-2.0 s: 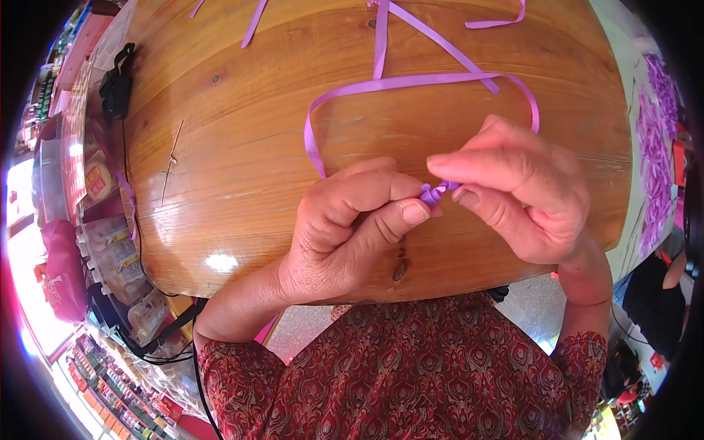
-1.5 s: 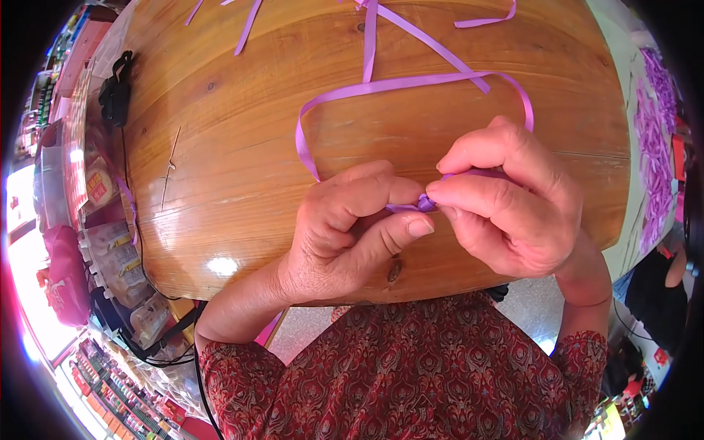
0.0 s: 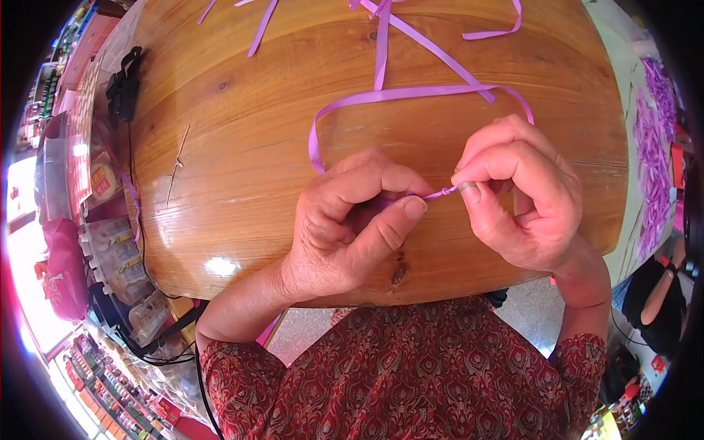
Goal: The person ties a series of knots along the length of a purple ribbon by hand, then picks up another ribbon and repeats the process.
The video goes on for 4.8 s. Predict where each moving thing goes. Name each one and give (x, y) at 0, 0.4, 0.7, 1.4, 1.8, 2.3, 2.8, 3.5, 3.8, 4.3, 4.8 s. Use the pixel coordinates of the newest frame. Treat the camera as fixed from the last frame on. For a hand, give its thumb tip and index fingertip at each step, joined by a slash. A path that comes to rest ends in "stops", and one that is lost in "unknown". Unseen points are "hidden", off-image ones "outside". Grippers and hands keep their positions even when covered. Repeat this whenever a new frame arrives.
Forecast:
purple ribbon with knotted ends: (424, 91) (398, 96) (393, 98) (381, 102) (396, 95) (403, 91) (425, 98) (413, 94) (411, 101) (408, 96) (427, 92)
left hand: (415, 208)/(425, 195) (407, 201)/(413, 195) (423, 209)/(420, 200) (428, 206)/(424, 196) (401, 186)/(406, 181) (404, 187)/(410, 177) (412, 202)/(415, 197) (429, 197)/(430, 190) (419, 196)/(423, 199) (367, 157)/(374, 154) (343, 135)/(358, 107)
right hand: (473, 181)/(470, 179) (476, 169)/(473, 148) (453, 213)/(435, 189) (470, 182)/(477, 176) (467, 163)/(465, 150) (471, 166)/(460, 146) (441, 195)/(436, 175) (457, 190)/(449, 170) (457, 185)/(445, 166) (493, 125)/(484, 105) (423, 175)/(424, 144)

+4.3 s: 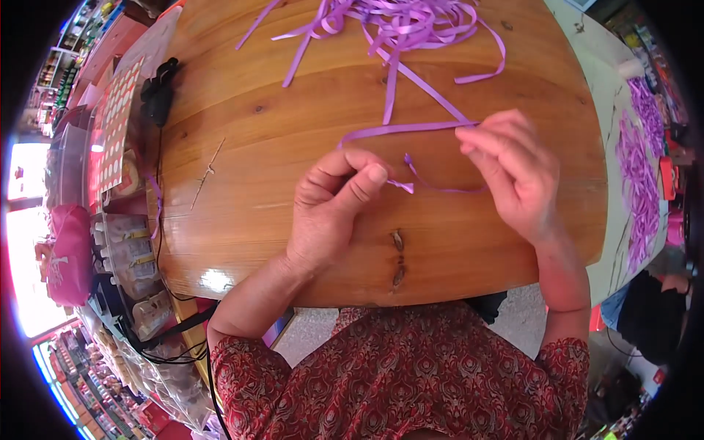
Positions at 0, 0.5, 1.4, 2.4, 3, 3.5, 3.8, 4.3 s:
purple ribbon with knotted ends: (409, 128) (424, 125) (409, 127) (411, 128) (410, 128) stops
left hand: (378, 172)/(383, 171) (361, 155)/(373, 134) (416, 205)/(425, 183) (427, 220)/(431, 207) (424, 220)/(429, 207) (422, 224)/(424, 210) (422, 227)/(425, 208) (418, 225)/(426, 202)
right hand: (474, 149)/(465, 133) (420, 192)/(421, 166) (422, 199)/(418, 185) (450, 198)/(445, 193) (443, 200)/(444, 196) (449, 197)/(451, 195) (453, 193)/(452, 188) (439, 225)/(430, 175)

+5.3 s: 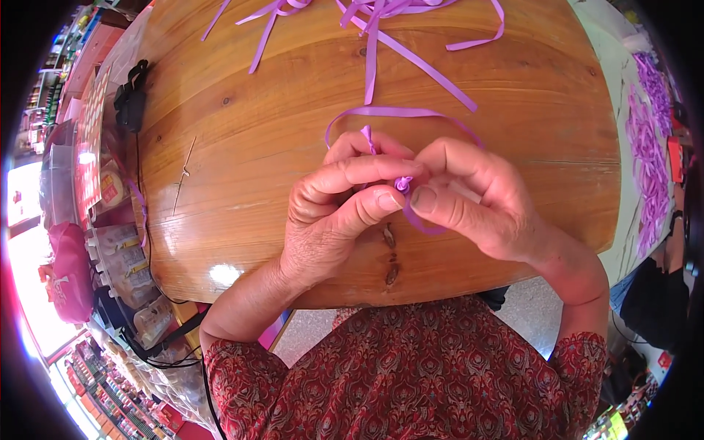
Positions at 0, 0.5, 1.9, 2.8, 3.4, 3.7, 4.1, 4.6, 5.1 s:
purple ribbon with knotted ends: (401, 111) (405, 117) (408, 119) (439, 113) (432, 112) (426, 111) (419, 113) (417, 112) (409, 118)
left hand: (400, 205)/(416, 171) (409, 214)/(423, 172) (398, 206)/(413, 168) (381, 172)/(400, 126) (392, 184)/(412, 151) (402, 195)/(414, 177) (398, 197)/(404, 185) (384, 178)/(400, 169) (384, 183)/(397, 166)
right hand: (420, 202)/(403, 190) (430, 186)/(409, 189) (427, 180)/(419, 172) (418, 210)/(406, 166) (433, 181)/(422, 170) (441, 174)/(427, 165) (447, 173)/(431, 146) (461, 151)/(453, 142) (471, 149)/(456, 135)

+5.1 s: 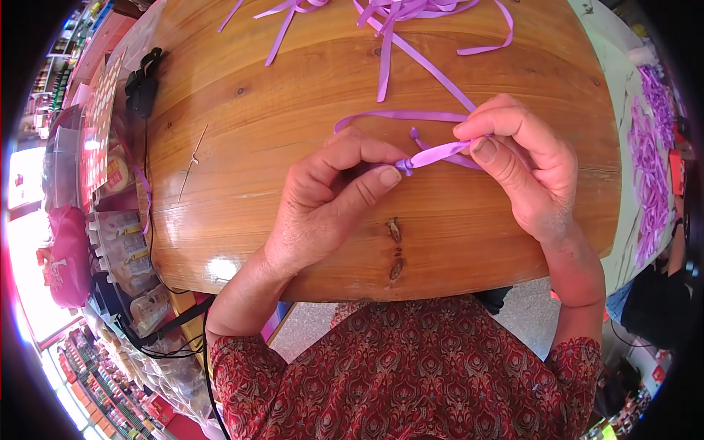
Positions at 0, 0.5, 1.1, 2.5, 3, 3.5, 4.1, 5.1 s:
purple ribbon with knotted ends: (420, 115) (417, 116) (416, 114) (430, 117) (429, 117) (434, 119) (403, 130) (404, 116)
left hand: (393, 177)/(407, 162) (389, 176)/(399, 164) (384, 163)/(383, 133) (414, 191)/(420, 180) (408, 189)/(421, 170) (387, 152)/(397, 111) (406, 190)/(422, 182) (366, 169)/(375, 175)
right hand: (477, 147)/(464, 133) (480, 141)/(465, 132) (459, 155)/(444, 147) (444, 173)/(442, 163) (438, 199)/(430, 161) (428, 200)/(424, 167) (471, 157)/(463, 133) (454, 183)/(454, 155)

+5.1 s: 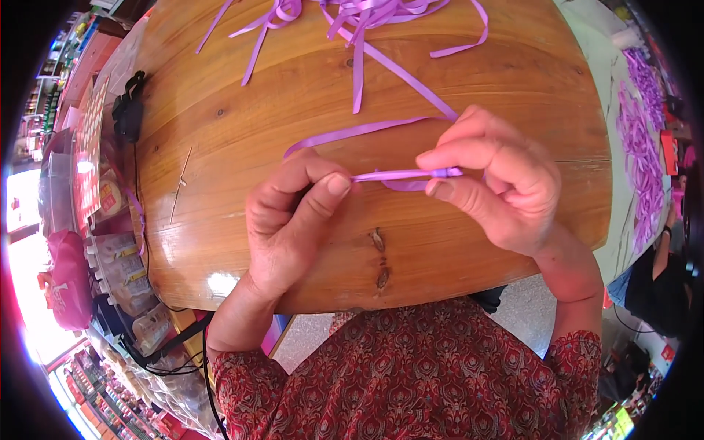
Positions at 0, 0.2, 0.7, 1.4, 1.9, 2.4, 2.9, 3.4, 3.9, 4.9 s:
purple ribbon with knotted ends: (374, 126) (376, 118) (362, 115) stops
left hand: (342, 183)/(352, 188) (354, 178)/(354, 158) (391, 204)/(405, 181) (393, 220)/(394, 224) (386, 196)/(389, 194) (387, 199)/(392, 180) (396, 211)/(400, 191) (392, 214)/(398, 194) stops
right hand: (429, 191)/(426, 163) (435, 189)/(432, 153) (411, 209)/(393, 181) (406, 233)/(403, 198) (405, 215)/(404, 180) (418, 194)/(414, 181) (424, 194)/(426, 195) (427, 193)/(425, 191) (430, 191)/(428, 189) (425, 190)/(422, 188)

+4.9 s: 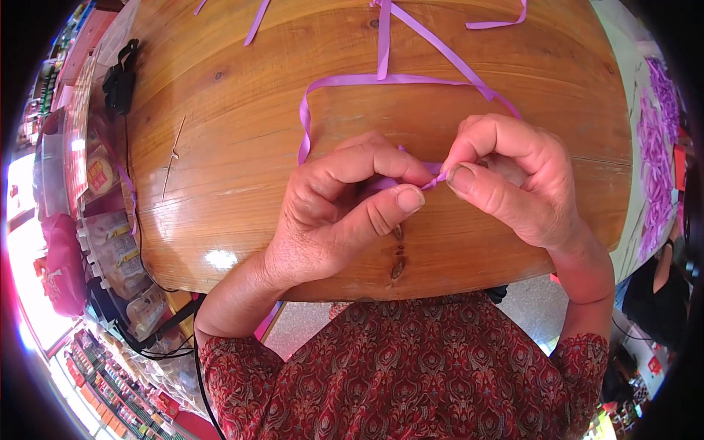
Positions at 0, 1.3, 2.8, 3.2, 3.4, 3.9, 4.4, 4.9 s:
purple ribbon with knotted ends: (393, 78) (397, 78) (407, 80) (410, 76) (413, 76) (416, 76) (404, 76) (403, 78)
left hand: (416, 201)/(426, 183) (413, 202)/(426, 183) (413, 206)/(433, 209) (405, 198)/(424, 202) (384, 198)/(409, 195) (366, 179)/(394, 164) (374, 171)/(392, 166) (389, 176)/(402, 171)
right hand: (459, 177)/(456, 174) (453, 186)/(452, 181) (448, 196)/(439, 193) (457, 170)/(453, 152) (439, 183)/(439, 145) (420, 171)/(419, 147) (448, 161)/(443, 150) (457, 172)/(444, 159)

